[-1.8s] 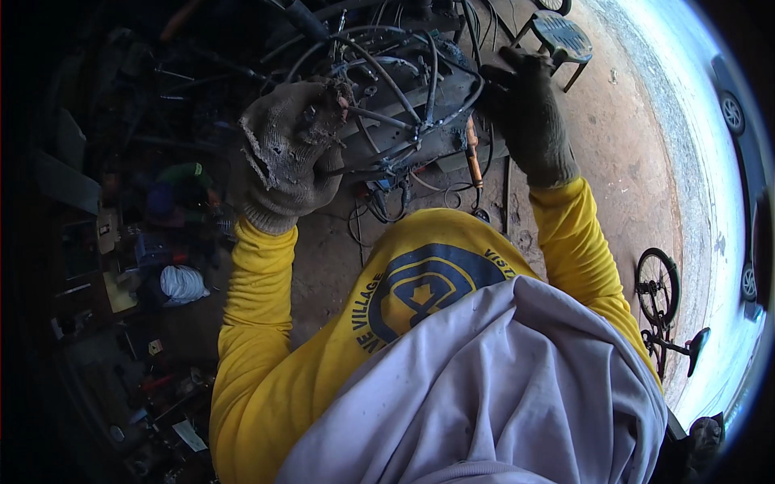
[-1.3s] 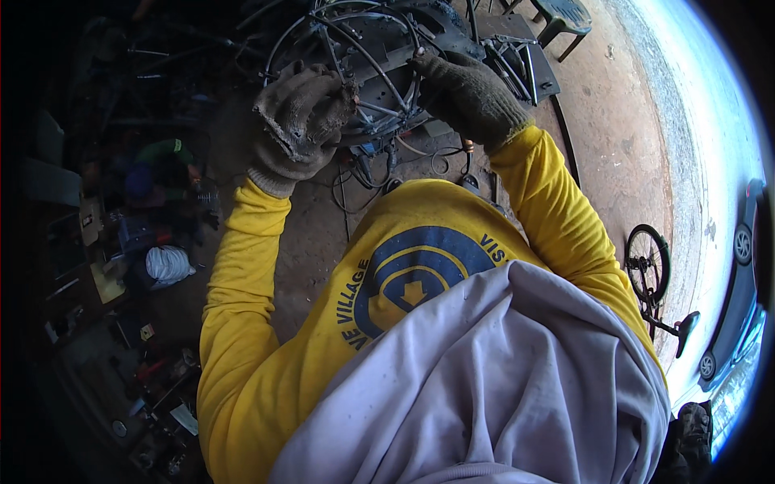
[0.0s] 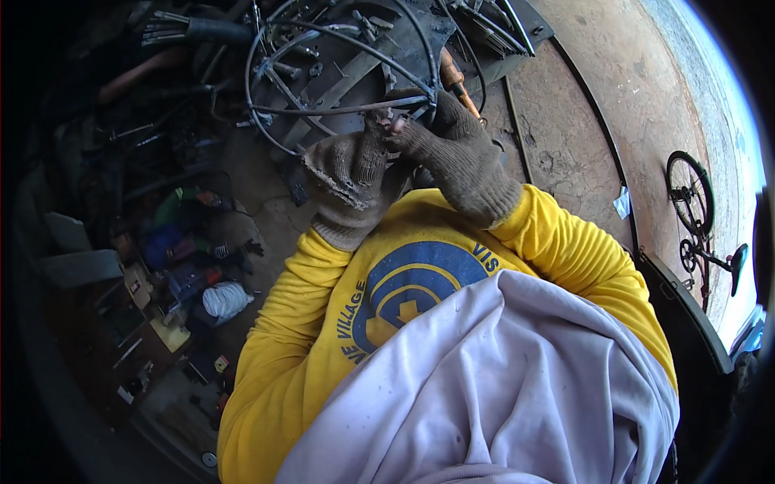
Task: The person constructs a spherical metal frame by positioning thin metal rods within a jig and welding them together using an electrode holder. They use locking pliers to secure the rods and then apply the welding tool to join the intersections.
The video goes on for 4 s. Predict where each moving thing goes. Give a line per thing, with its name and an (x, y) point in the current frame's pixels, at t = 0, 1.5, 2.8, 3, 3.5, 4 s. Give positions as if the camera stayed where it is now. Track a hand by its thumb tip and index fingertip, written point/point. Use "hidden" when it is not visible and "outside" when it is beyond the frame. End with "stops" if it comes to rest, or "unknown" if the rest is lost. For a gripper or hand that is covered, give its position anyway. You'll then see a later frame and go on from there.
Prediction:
spherical metal rod frame: (343, 75) (312, 84) (311, 99) stops
left hand: (410, 161)/(396, 121) (306, 109)/(256, 63) (318, 125)/(286, 116) (321, 130)/(288, 116) (323, 126)/(291, 109) (322, 125)/(282, 108)
right hand: (389, 129)/(390, 108) (368, 67)/(370, 21) (367, 106)/(350, 37) (371, 113)/(366, 50) (386, 90)/(369, 40) (367, 112)/(359, 45)

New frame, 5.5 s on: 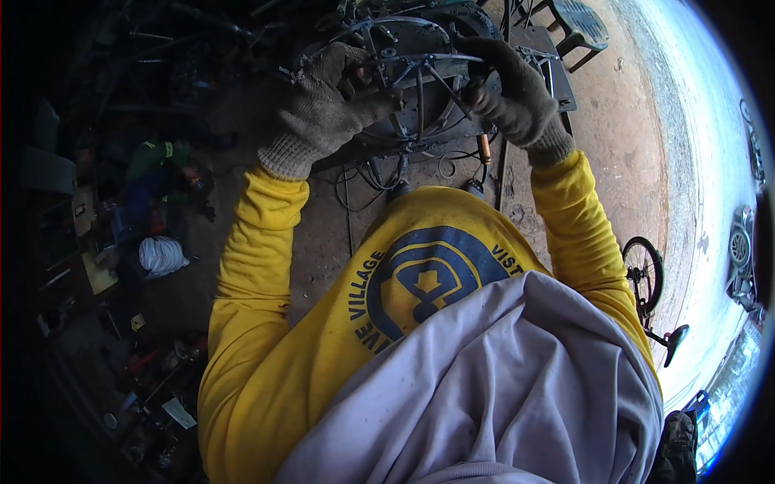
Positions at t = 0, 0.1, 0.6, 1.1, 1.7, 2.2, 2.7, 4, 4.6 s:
spherical metal rod frame: (402, 80) (402, 79) (402, 81) (408, 70) (417, 59) (409, 69) (413, 77) (404, 77) (404, 79)
left hand: (399, 105)/(371, 65) (393, 99)/(368, 62) (369, 68)/(361, 43) outside (296, 36)/(299, 34) (385, 53)/(364, 30) (333, 68)/(356, 34) (372, 97)/(363, 73) (397, 96)/(364, 85)
right hand: (453, 113)/(461, 45) (473, 90)/(463, 37) (460, 81)/(454, 20) (474, 6)/outside outside (467, 72)/(460, 5) (474, 82)/(462, 23) (450, 62)/(430, 25) (441, 76)/(438, 51)

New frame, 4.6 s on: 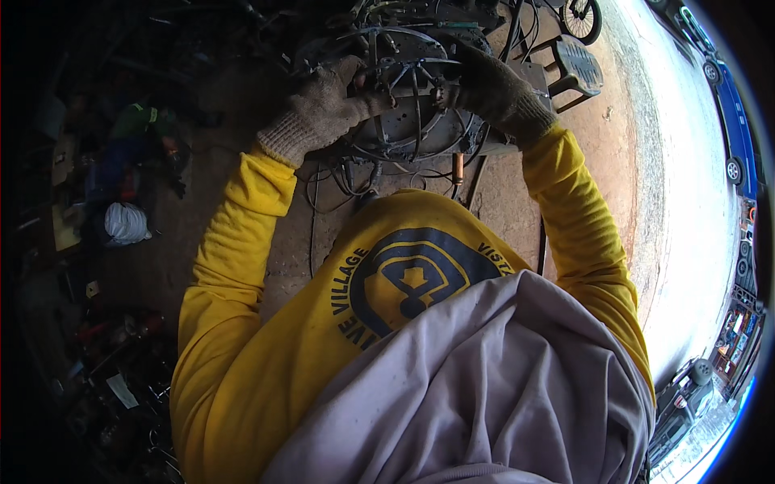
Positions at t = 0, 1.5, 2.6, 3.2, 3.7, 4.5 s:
left hand: (393, 103)/(364, 88) (386, 96)/(364, 63) (393, 107)/(363, 93) (389, 106)/(358, 95) (391, 110)/(362, 101) (388, 119)/(375, 94)
right hand: (436, 93)/(439, 70) (454, 78)/(447, 67) (442, 108)/(455, 61) (438, 99)/(444, 59) (435, 100)/(448, 76) (500, 84)/(483, 68)

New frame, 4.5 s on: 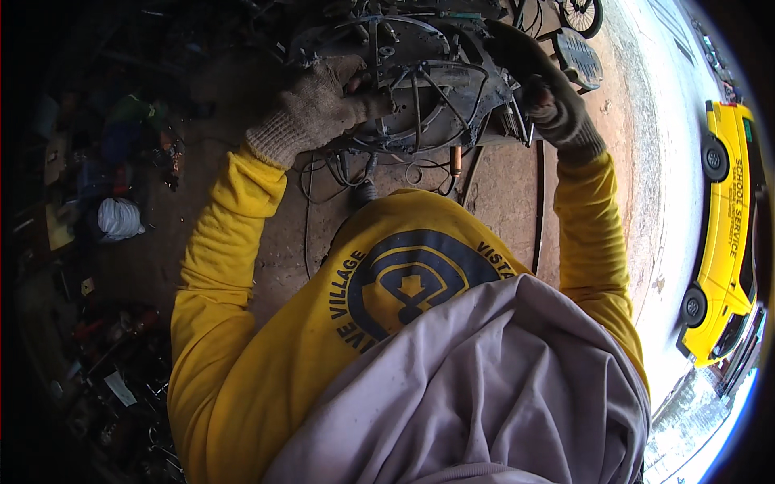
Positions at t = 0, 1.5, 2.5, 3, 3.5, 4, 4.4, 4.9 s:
left hand: (387, 112)/(373, 86) (388, 127)/(356, 106) (383, 123)/(353, 104) (386, 123)/(353, 107) (378, 122)/(360, 94) (374, 113)/(362, 102) (379, 118)/(363, 97) (365, 124)/(357, 107)
right hand: (506, 79)/(486, 61) (436, 131)/(462, 78) (441, 130)/(457, 65) (441, 127)/(458, 78) (441, 120)/(470, 93) (440, 118)/(472, 94) (443, 111)/(469, 87) (442, 113)/(469, 88)

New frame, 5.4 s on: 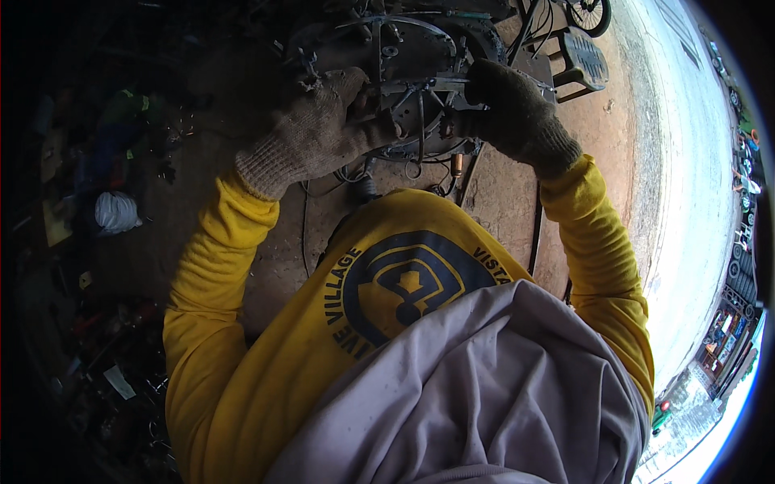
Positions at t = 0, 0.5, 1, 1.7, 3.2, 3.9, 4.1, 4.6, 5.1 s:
left hand: (362, 132)/(373, 109) (375, 129)/(367, 108) (359, 135)/(361, 102) (361, 125)/(377, 108) (361, 114)/(366, 80) (363, 116)/(378, 95) (354, 113)/(377, 103) (361, 122)/(376, 107) (375, 130)/(349, 104)
right hand: (452, 125)/(466, 85) (449, 126)/(475, 99) (447, 131)/(479, 106) (529, 114)/(540, 72) (487, 122)/(521, 70) (447, 124)/(473, 74) (466, 128)/(486, 51) (581, 151)/(568, 135) (576, 122)/(559, 113)

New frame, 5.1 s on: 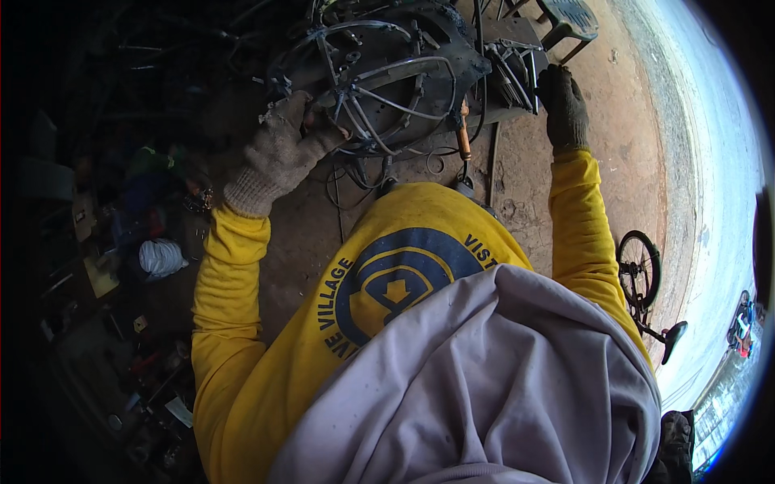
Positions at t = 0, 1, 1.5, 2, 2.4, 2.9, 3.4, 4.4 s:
welding electrode holder: hidden hidden hidden (546, 118) (507, 138) (491, 142) (501, 140) (502, 135)
left hand: (345, 134)/(317, 118) (350, 121)/(321, 106) (357, 126)/(335, 110) (356, 127)/(328, 115) (333, 131)/(337, 91) (339, 125)/(333, 93) (345, 136)/(351, 107) (340, 119)/(338, 86)

